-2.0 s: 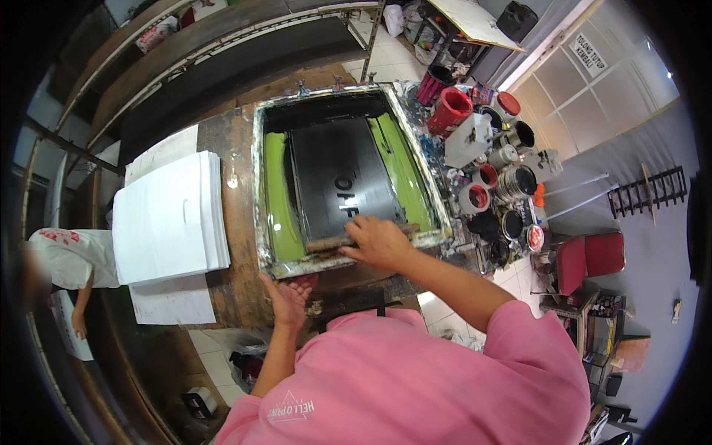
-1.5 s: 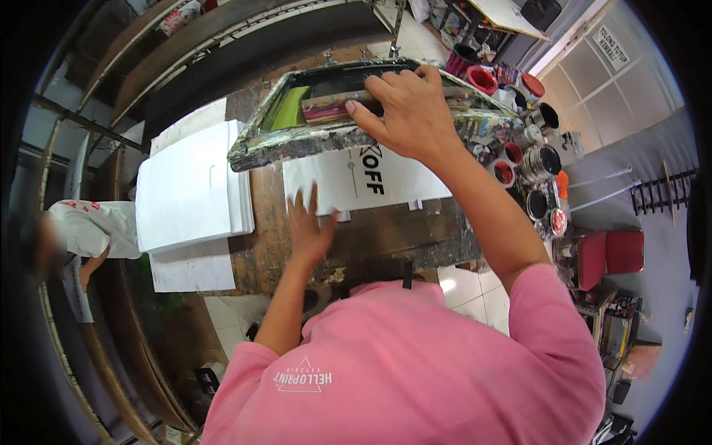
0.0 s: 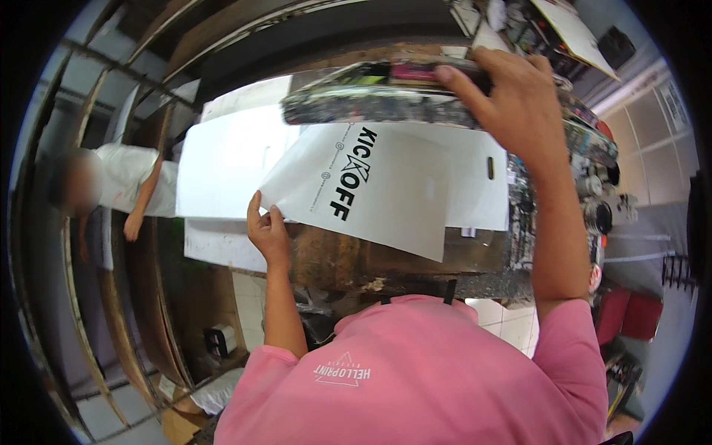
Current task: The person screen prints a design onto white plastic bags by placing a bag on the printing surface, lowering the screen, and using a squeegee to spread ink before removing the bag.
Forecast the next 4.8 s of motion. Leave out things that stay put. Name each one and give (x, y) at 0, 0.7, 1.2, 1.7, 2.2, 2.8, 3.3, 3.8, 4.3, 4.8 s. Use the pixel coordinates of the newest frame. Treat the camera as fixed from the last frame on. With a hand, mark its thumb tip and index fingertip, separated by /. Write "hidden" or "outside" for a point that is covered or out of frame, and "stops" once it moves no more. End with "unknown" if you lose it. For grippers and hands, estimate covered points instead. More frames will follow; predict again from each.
screen printing frame with green mesh: (434, 98) (428, 99) (444, 153) (434, 162) (428, 165) (433, 166) (445, 166) (461, 142) (459, 107) (454, 82)
wooden squeegee: (462, 73) (465, 82) (457, 176) (434, 243) (430, 129) (432, 110) (449, 227) (459, 131) (464, 78) (462, 50)
white plastic bag: (362, 187) (257, 185) (206, 294) (206, 294) (206, 294) (206, 294) hidden hidden hidden hidden
white plastic bag: (473, 184) (473, 184) (473, 184) (473, 184) (473, 184) (473, 184) (473, 184) (473, 184) (438, 176) (424, 152)
left hand: (272, 209)/(258, 194) (203, 239)/(186, 232) (310, 213)/(364, 198) (346, 233)/(382, 243) (346, 245)/(372, 257) (339, 248)/(371, 251) (335, 238)/(382, 239) (393, 220)/(370, 188) (399, 235)/(368, 207) (338, 204)/(326, 184)
right hand: (442, 76)/(483, 75) (443, 83)/(482, 81) (435, 186)/(456, 143) (419, 250)/(422, 232) (416, 140)/(420, 126) (413, 115)/(422, 108) (427, 234)/(440, 220) (442, 125)/(468, 119) (441, 77)/(476, 74) (443, 43)/(483, 57)

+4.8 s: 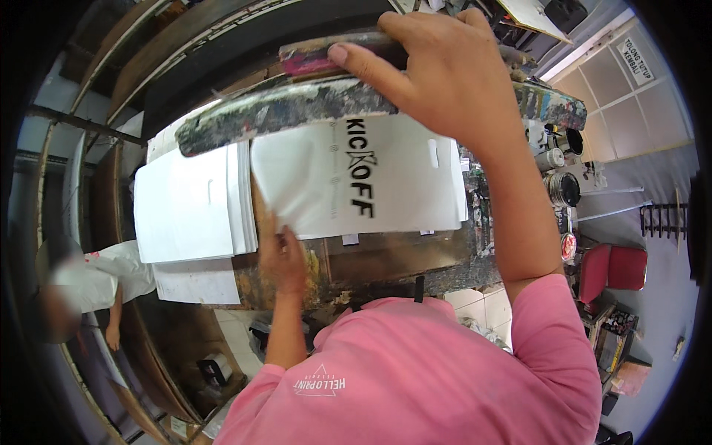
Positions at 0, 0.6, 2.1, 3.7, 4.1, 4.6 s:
screen printing frame with green mesh: (373, 95) (345, 113) (377, 166) (390, 150) (388, 144) (386, 145)
wooden squeegee: (378, 53) (383, 76) (381, 170) (411, 222) stops
white plastic bag: (354, 176) (217, 221) (181, 361) hidden hidden hidden
left hand: (286, 229)/(271, 210) (178, 273)/(161, 266) (306, 259)/(340, 262) (357, 199)/(362, 191) (359, 181)/(366, 178) (360, 181)/(366, 179)
right hand: (350, 52)/(408, 55) (359, 80)/(412, 67) (369, 182)/(368, 164) (377, 239)/(403, 211) stops

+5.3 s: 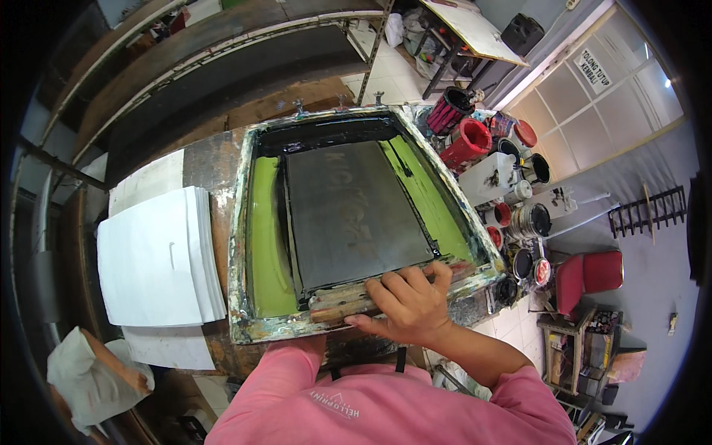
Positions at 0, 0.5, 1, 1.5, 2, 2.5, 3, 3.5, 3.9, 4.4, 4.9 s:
screen printing frame with green mesh: (354, 211) (337, 228) (336, 239) (362, 239) (349, 224) (309, 231) (331, 226) (341, 223) (344, 230) (347, 225) (341, 221)
wooden squeegee: (387, 291) (382, 274) (380, 241) (374, 231) (375, 214) (368, 224) (373, 248) (345, 168) (335, 167) (368, 289) (359, 272)
white plastic bag: hidden hidden (332, 315) (349, 290) (335, 304) (202, 307) (174, 331) stops
left hand: (322, 236)/(329, 235) (260, 347)/(268, 349) (293, 342)/(259, 326) (315, 296)/(279, 276) (256, 285)/(242, 266) (161, 341)/(144, 329) (253, 331)/(264, 289) (288, 327)/(313, 320) (287, 337)/(315, 324) (287, 319)/(319, 310) (289, 319)/(322, 314)
right hand: (351, 317)/(375, 284) (356, 289)/(379, 259) (351, 252)/(388, 231) (342, 243)/(380, 217) (345, 227)/(384, 199) (353, 234)/(391, 212) (351, 261)/(372, 213) (341, 179)/(330, 165) (316, 179)/(324, 166) (351, 305)/(353, 287) (347, 287)/(340, 267)

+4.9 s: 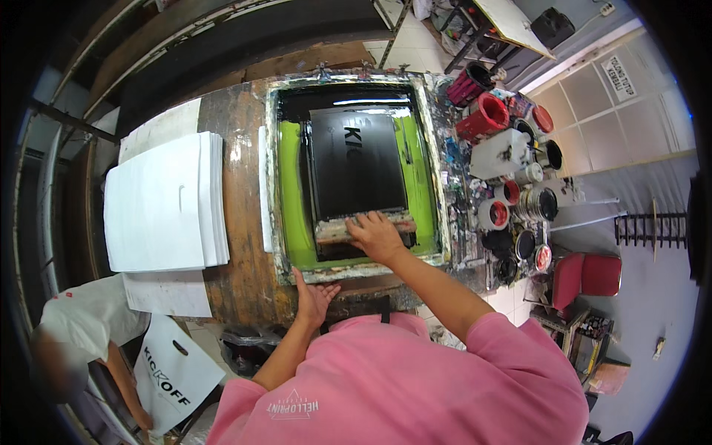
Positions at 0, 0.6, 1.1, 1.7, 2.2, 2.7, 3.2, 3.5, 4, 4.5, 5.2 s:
screen printing frame with green mesh: (354, 176) (357, 178) (363, 179) (385, 165) (379, 108) (315, 120) (335, 143) (353, 178) (356, 174) (352, 175) (365, 180)
wooden squeegee: (366, 228) (349, 109) (378, 238) (390, 159) (388, 80) (375, 90) (385, 106) (378, 214) (371, 251) (351, 131) (385, 253)
white plastic bag: hidden hidden hidden (357, 214) (367, 184) (240, 234) (181, 227) (166, 266) stops
left hand: (291, 268)/(324, 267) (289, 282)/(322, 279) (285, 280)/(319, 268) (332, 256)/(296, 229) (326, 211)/(306, 189) (175, 277)/(149, 262) (141, 260)/(119, 264) (245, 271)/(298, 231) (276, 267)/(313, 265) (277, 273)/(312, 273) (268, 277)/(311, 264)
right hand: (353, 242)/(349, 221) (326, 119)/(336, 111) (357, 245)/(367, 228) (359, 167)/(395, 145) (345, 89)/(395, 82) (352, 98)/(400, 79) (355, 114)/(401, 69) (360, 228)/(373, 183) (356, 264)/(354, 244) (337, 143)/(338, 129) (362, 263)/(372, 247)

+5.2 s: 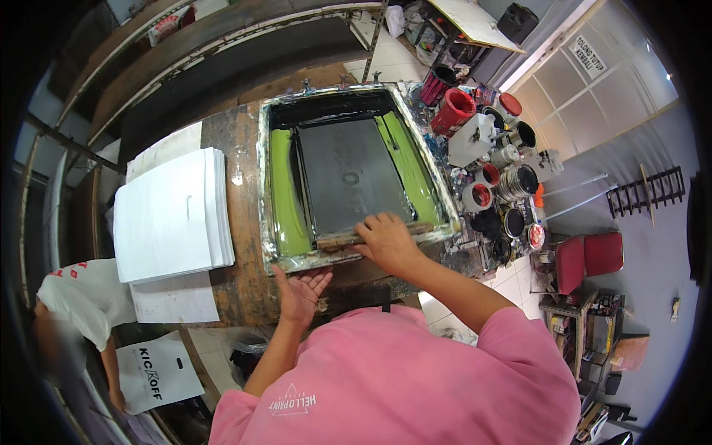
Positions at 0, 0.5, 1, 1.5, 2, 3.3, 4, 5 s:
screen printing frame with green mesh: (348, 172) (345, 133) (329, 98) (312, 104) (302, 120) (341, 182) (346, 175) (340, 118)
wooden squeegee: (374, 235) (356, 121) (339, 75) (345, 80) (341, 91) (342, 165) (361, 239) (339, 106)
white plastic bag: hidden (344, 201) (336, 186) (272, 218) (182, 237) stops
white plastic bag: hidden hidden (340, 226) (340, 226) (340, 226) hidden hidden (344, 199)
left hand: (270, 266)/(309, 258) (318, 249)/(286, 228) (318, 205)/(296, 189) (207, 259)/(187, 244) (133, 266)/(117, 265) (278, 280)/(314, 279) (278, 265)/(314, 263) (322, 232)/(290, 216)
right hand: (353, 246)/(361, 230) (329, 123)/(359, 111) (320, 81)/(350, 64) (325, 88)/(357, 76) (315, 99)/(345, 66) (327, 179)/(328, 162) (345, 255)/(350, 239) (321, 112)/(345, 103)

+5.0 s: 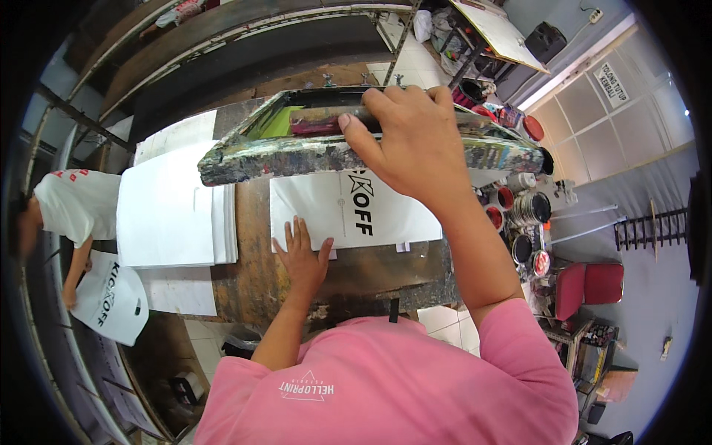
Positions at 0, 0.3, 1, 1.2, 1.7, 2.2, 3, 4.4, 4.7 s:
screen printing frame with green mesh: (367, 133) (356, 113) (326, 128) (332, 130) (360, 186) (355, 188) (358, 185) (372, 107) (332, 127)
wooden squeegee: (367, 120) (360, 92) (360, 108) (365, 112) (370, 257) (360, 210) (371, 238) (359, 74) (361, 103)
white plastic bag: (356, 207) (351, 201) (184, 222) (179, 221) (179, 221) (179, 221) (179, 221) hidden hidden
white plastic bag: hidden hidden (324, 209) (324, 209) hidden hidden hidden (318, 193) (217, 212)
left hand: (330, 240)/(299, 219) (291, 222)/(274, 203) (135, 261)/(117, 253) (170, 224)/(151, 218) (276, 268)/(315, 264) (281, 271)/(312, 277) (278, 275)/(310, 271) (232, 228)/(217, 209) (152, 240)/(137, 225)
right hand: (347, 126)/(374, 117) (341, 92)/(373, 90) (347, 110)/(379, 107) (355, 121)/(382, 98) (357, 268)/(358, 249) (345, 223)/(345, 202) (348, 246)/(360, 234) (347, 75)/(381, 76) (357, 104)/(379, 93)

